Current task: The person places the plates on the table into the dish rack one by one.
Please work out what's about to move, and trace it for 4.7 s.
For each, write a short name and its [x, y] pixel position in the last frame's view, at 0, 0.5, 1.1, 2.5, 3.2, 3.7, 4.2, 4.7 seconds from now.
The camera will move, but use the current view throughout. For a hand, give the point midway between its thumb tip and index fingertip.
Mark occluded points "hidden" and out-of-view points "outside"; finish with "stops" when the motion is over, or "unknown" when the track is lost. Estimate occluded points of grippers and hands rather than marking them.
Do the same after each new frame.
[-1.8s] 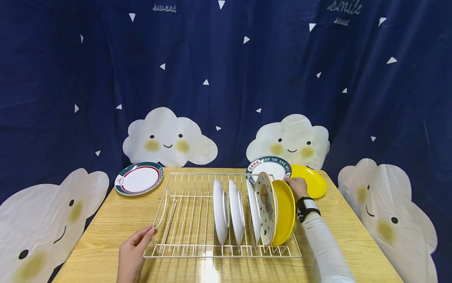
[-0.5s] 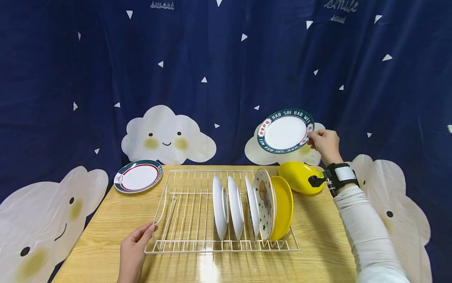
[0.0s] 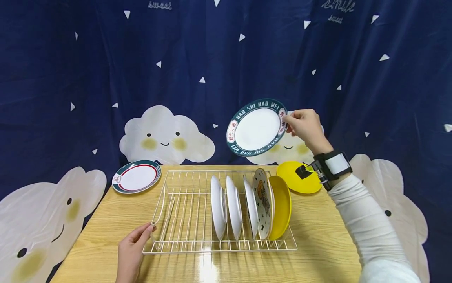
white plate with teal lettered rim: [257, 127] [216, 155] [198, 190] [203, 211] [202, 209] stops
right hand: [286, 121] [240, 133] [197, 159] [196, 183] [193, 186] [197, 170] [237, 142] [288, 141]

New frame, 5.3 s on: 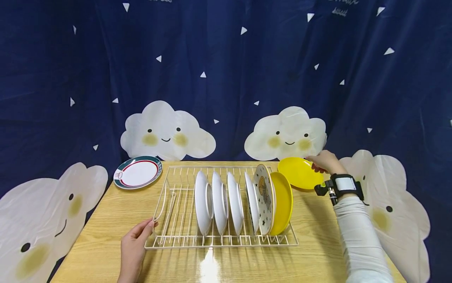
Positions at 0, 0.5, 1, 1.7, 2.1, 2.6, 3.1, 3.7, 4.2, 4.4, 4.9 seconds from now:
yellow plate: [301, 173] [301, 173] [301, 173] [300, 173] [303, 172] [306, 172] [311, 156] [308, 132] [280, 121] [263, 121] [222, 136]
right hand: [311, 164] [307, 184] unknown

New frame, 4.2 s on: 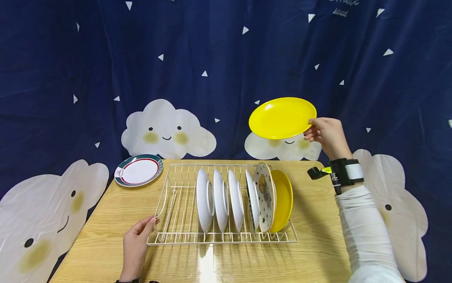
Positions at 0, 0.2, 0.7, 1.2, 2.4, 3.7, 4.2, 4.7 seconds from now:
yellow plate: [282, 118] [266, 119] [225, 133] [194, 157] [187, 196] [186, 206] stops
right hand: [308, 121] [294, 118] [252, 121] [213, 139] [175, 162] [176, 175] [179, 173] [182, 171]

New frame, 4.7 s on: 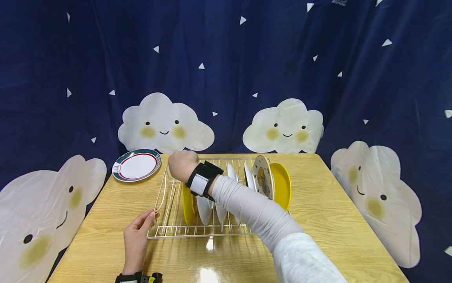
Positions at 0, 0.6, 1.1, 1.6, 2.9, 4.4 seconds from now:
yellow plate: [189, 200] [190, 197] [187, 197] [184, 198] [179, 201] [180, 195]
right hand: [181, 166] [184, 165] [177, 164] [170, 165] [162, 169] [171, 169]

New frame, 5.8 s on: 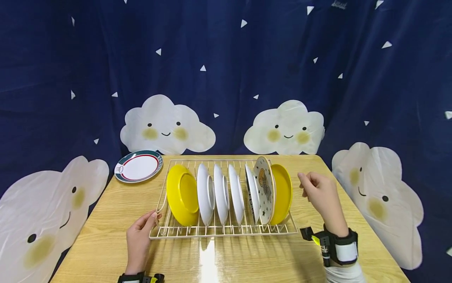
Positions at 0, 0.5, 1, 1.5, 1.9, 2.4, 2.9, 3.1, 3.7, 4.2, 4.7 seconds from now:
white plate with teal rim and red ring: [138, 167] [138, 167] [138, 167] [138, 167] [138, 167] [138, 167] [139, 167] [139, 167] [138, 167] [141, 163] [149, 150]
left hand: [158, 211] [158, 211] [158, 211] [157, 212] [148, 193] [142, 184] [142, 184] [144, 183] [143, 178] [137, 175] [140, 166]
right hand: [301, 181] [296, 217] [292, 222] [292, 221] [292, 222] [292, 222] [292, 222] [292, 223] [291, 222] [291, 222] [297, 218]

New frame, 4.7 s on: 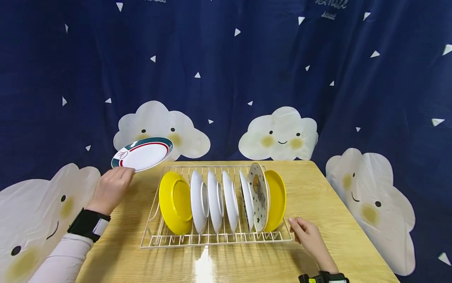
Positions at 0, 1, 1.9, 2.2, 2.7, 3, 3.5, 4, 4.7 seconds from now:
white plate with teal rim and red ring: [142, 155] [209, 176] [233, 193] [236, 189] [250, 175] [249, 159] [204, 144] [159, 155] [151, 176]
left hand: [132, 172] [178, 188] [201, 204] [191, 199] [147, 200] [145, 216] [150, 220] stops
right hand: [293, 224] [292, 181] [269, 187] [273, 180] [285, 171] [285, 154] [236, 127] [175, 128] [146, 149]

